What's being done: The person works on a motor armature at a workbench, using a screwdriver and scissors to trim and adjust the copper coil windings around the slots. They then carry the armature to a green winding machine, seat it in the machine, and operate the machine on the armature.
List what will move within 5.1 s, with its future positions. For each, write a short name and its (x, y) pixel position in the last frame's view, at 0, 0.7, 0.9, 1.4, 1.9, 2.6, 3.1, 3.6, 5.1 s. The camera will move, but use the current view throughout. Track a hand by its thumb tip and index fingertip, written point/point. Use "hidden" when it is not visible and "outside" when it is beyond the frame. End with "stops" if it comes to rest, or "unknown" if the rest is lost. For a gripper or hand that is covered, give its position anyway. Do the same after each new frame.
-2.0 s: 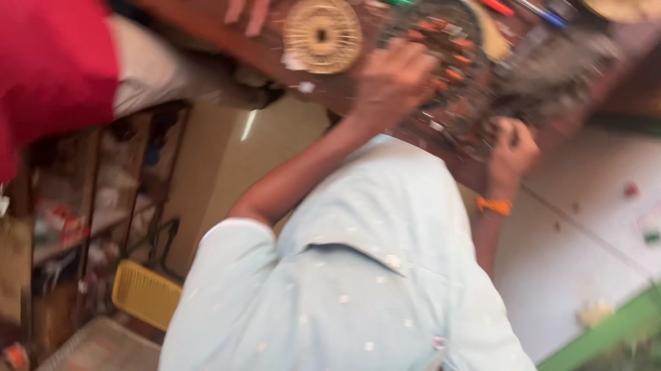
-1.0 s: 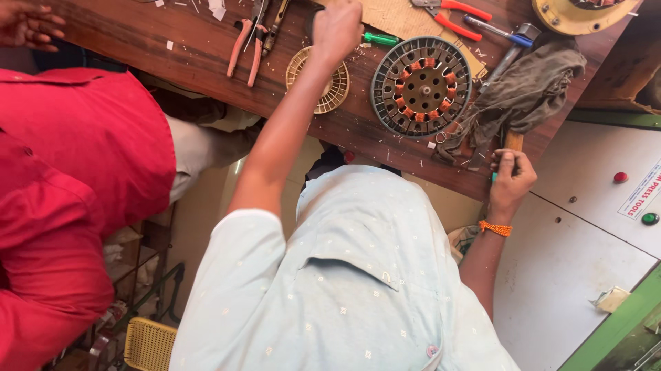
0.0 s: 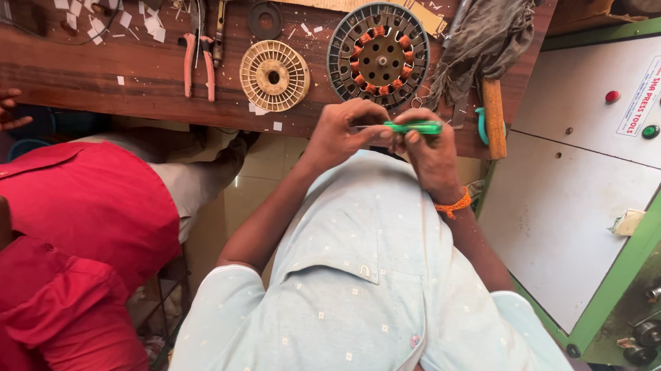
green-handled screwdriver: (405, 128) (486, 99) (458, 94) (446, 92) (439, 87) (437, 89) (449, 92) (457, 88) (452, 87)
left hand: (386, 130)/(382, 112) (384, 109)/(388, 85) (383, 110)/(386, 83) (383, 112)/(387, 81) (388, 111)/(392, 79) (386, 111)/(391, 74) (385, 111)/(394, 82) (388, 111)/(399, 84) (387, 108)/(397, 87)
right hand: (415, 134)/(403, 116) (501, 102)/(494, 82) (457, 96)/(462, 73) (418, 92)/(437, 75) (412, 83)/(430, 76) (410, 84)/(428, 77) (420, 84)/(439, 78) (428, 82)/(448, 77) (425, 82)/(443, 77)

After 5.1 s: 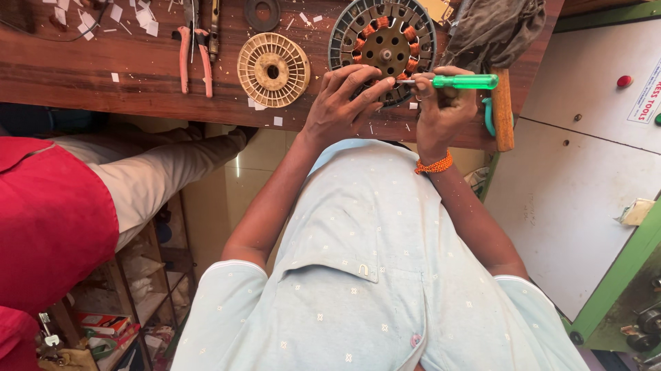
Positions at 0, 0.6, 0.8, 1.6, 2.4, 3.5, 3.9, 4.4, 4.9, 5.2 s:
green-handled screwdriver: (448, 81) (438, 88) (433, 91) (430, 59) (509, 74) (444, 91) (459, 86) (454, 86) (450, 81) (446, 90)
left hand: (381, 103)/(391, 81) (379, 105)/(390, 82) (379, 106)/(387, 77) (390, 103)/(391, 84) (396, 107)/(391, 88) (384, 105)/(377, 73) (391, 105)/(391, 74) (389, 103)/(398, 84) (390, 101)/(394, 76) (391, 101)/(389, 73)
right hand: (420, 77)/(439, 71) (409, 81)/(428, 75) (405, 83)/(424, 77) (407, 74)/(419, 73) (485, 101)/(535, 75) (420, 86)/(433, 79) (430, 82)/(462, 71) (429, 82)/(460, 72) (425, 80)/(451, 69) (422, 86)/(447, 77)

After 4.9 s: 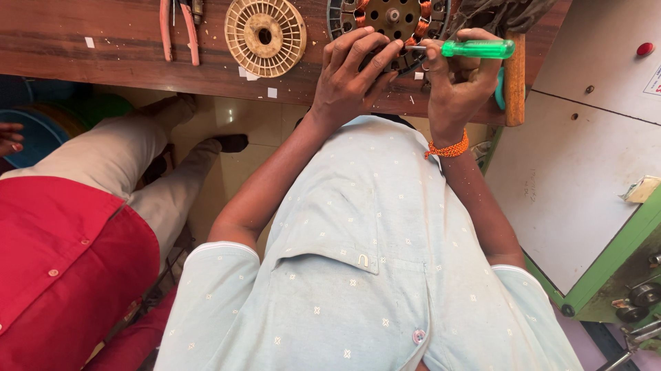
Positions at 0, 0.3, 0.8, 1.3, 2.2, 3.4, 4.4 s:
green-handled screwdriver: (461, 48) (455, 59) (455, 59) (430, 63) hidden (408, 38) (411, 38)
round motor armature with copper coils: (389, 19) (389, 17) (390, 19) (392, 21) (381, 4) (376, 1) outside
left hand: (393, 71)/(398, 42) (394, 71)/(393, 38) (394, 75)/(394, 49) (395, 75)/(396, 48) (392, 42)/(383, 35) (390, 29)/(381, 26) (391, 43)/(385, 36)
right hand: (432, 46)/(462, 34) (429, 54)/(458, 43) (428, 53)/(457, 46) (409, 52)/(427, 46) unknown

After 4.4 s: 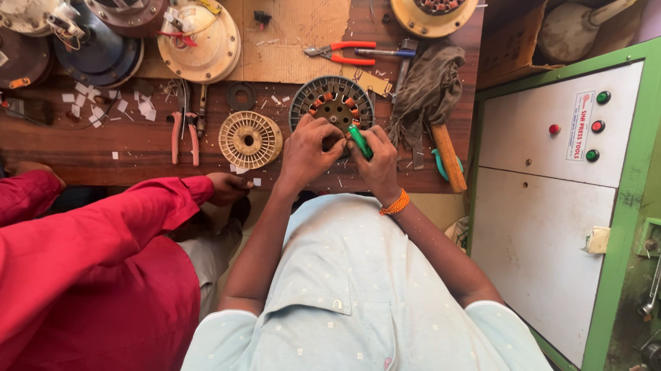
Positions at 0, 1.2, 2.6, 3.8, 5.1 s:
green-handled screwdriver: (357, 139) (368, 135) (464, 173) (400, 143) (467, 125)
left hand: (342, 143)/(338, 139) (354, 160)/(346, 134) (339, 160)/(348, 138) (355, 157)/(344, 134) (312, 130)/(301, 116)
right hand: (349, 142)/(355, 134) (363, 139)/(366, 131) (461, 163)/(458, 160) (377, 137)/(391, 137) (456, 123)/(467, 113)

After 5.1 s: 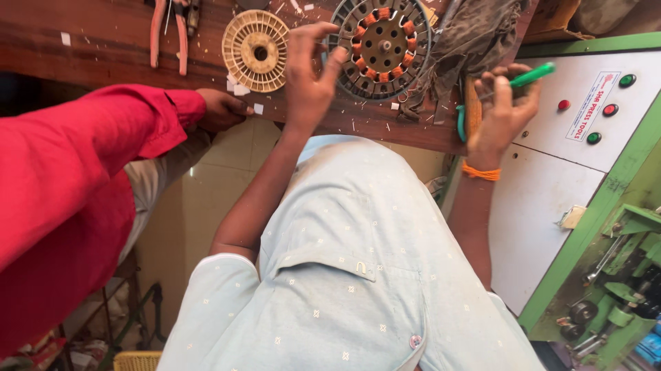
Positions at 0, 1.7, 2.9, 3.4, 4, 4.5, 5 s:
green-handled screwdriver: (514, 82) (490, 91) (368, 14) (362, 7) (364, 5) (357, 7) (386, 5)
round motor armature with copper coils: (380, 46) (365, 32) (346, 52) (343, 53) (343, 54) (340, 51) (351, 51)
left hand: (346, 53)/(336, 32) outside (355, 5)/outside (342, 12)/outside (337, 18)/(335, 7) (335, 16)/(333, 3) (342, 24)/(336, 13)
right hand: (503, 78)/(517, 69) (519, 80)/(491, 73) (352, 25)/outside (348, 18)/(352, 4) (350, 20)/(352, 9) (344, 21)/outside (366, 11)/(369, 5)

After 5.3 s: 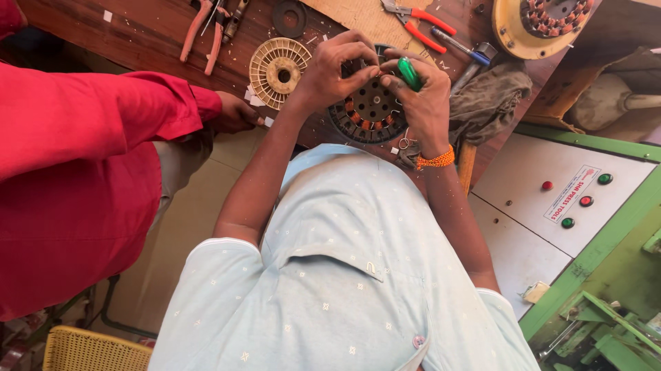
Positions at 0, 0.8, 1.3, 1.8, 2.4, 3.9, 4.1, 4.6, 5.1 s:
green-handled screwdriver: (406, 71) (409, 69) (394, 55) (393, 52) (394, 62) (472, 148) (466, 145) (479, 144) (483, 144)
left hand: (376, 70)/(373, 63) (369, 71)/(369, 48) (369, 81)/(374, 56) (368, 77)/(379, 57) (374, 75)/(378, 51) (366, 70)/(378, 52) (359, 85)/(367, 63) (376, 88)/(372, 74) (371, 78)/(373, 70)
right hand: (382, 81)/(385, 67) (394, 77)/(398, 72) (399, 74)/(406, 62) (403, 72)/(407, 61) (397, 73)/(395, 63) (496, 134)/(477, 132) (500, 143)/(460, 138) (512, 143)/(476, 137) (519, 142)/(482, 136)

